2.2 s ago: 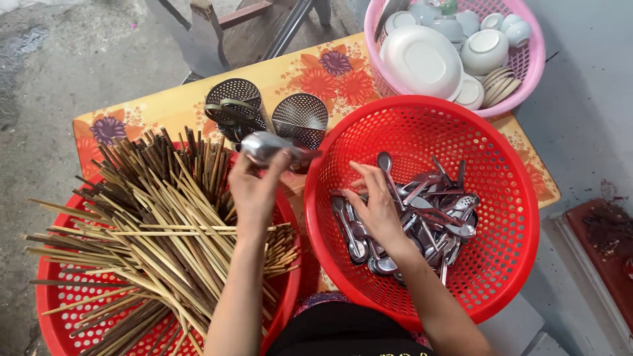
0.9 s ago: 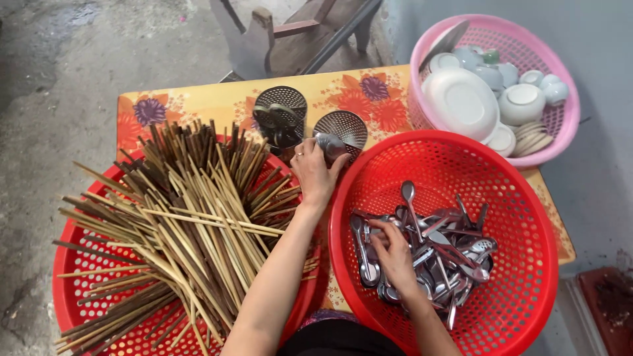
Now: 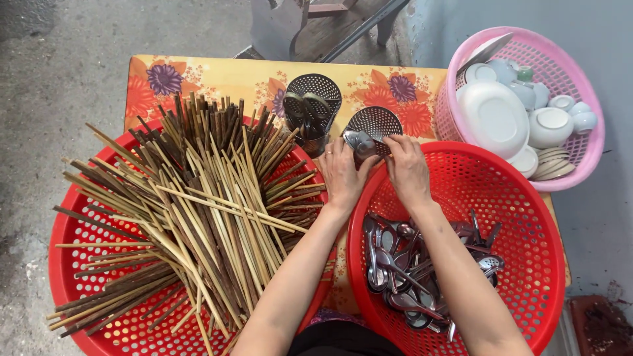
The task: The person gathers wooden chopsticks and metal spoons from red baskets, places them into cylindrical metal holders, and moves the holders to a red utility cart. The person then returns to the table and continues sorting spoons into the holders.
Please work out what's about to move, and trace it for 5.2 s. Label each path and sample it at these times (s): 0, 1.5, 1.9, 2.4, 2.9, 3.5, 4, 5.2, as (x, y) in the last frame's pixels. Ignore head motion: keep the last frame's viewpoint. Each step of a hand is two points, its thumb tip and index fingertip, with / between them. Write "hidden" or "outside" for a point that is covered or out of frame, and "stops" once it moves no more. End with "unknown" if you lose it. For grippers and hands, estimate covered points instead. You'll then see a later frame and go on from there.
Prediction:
bunch of metal spoons: (361, 144) (360, 154) (361, 154) (364, 163) stops
left hand: (377, 162)/(356, 151) (355, 177)/(330, 136) (355, 177)/(345, 137) (373, 173)/(347, 135) (377, 182)/(350, 151) (407, 239)/(387, 216) (407, 250)/(393, 221) (150, 224)/(111, 208)
right hand: (386, 158)/(384, 139) (376, 165)/(380, 140) (374, 168)/(378, 144) (407, 218)/(417, 197) (405, 260)/(415, 235) (426, 271)/(435, 248) (429, 264)/(435, 242) (212, 226)/(235, 184)

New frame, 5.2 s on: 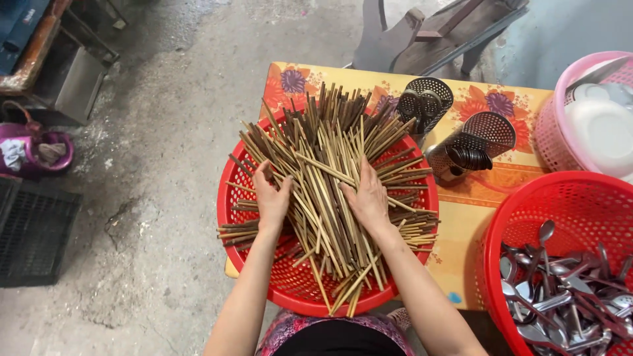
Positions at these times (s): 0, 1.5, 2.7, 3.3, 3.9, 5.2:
bundle of light wooden chopsticks: (324, 203) (411, 127) (323, 184) hidden hidden hidden
left hand: (292, 178)/(268, 161) (339, 197)/(353, 188) (308, 190)/(298, 181) (367, 174)/(348, 143) (347, 142)/(323, 116) (347, 134)/(324, 117)
right hand: (340, 186)/(362, 155) (398, 140)/(411, 117) (312, 202)/(320, 169) (351, 134)/(356, 108) (310, 110)/(328, 77) (312, 78)/(331, 93)

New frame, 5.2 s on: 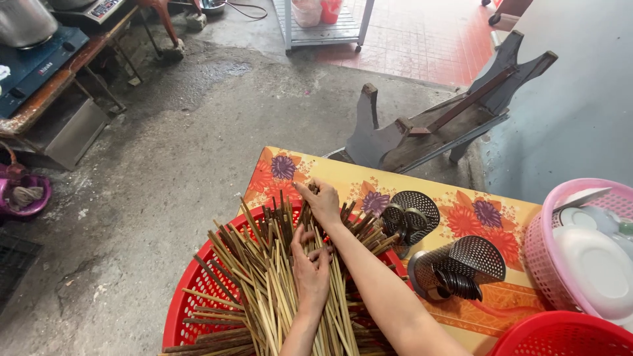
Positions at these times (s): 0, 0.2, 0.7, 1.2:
bundle of dark wooden chopsticks: (314, 213) (314, 212) (321, 205) (360, 250)
left hand: (324, 248)/(302, 226) (332, 254)/(331, 248) (346, 275)/(339, 261) (314, 256)/(360, 244)
right hand: (295, 182)/(313, 197) (301, 180)/(309, 195) (345, 151)/(348, 171) (373, 223)/(366, 236)

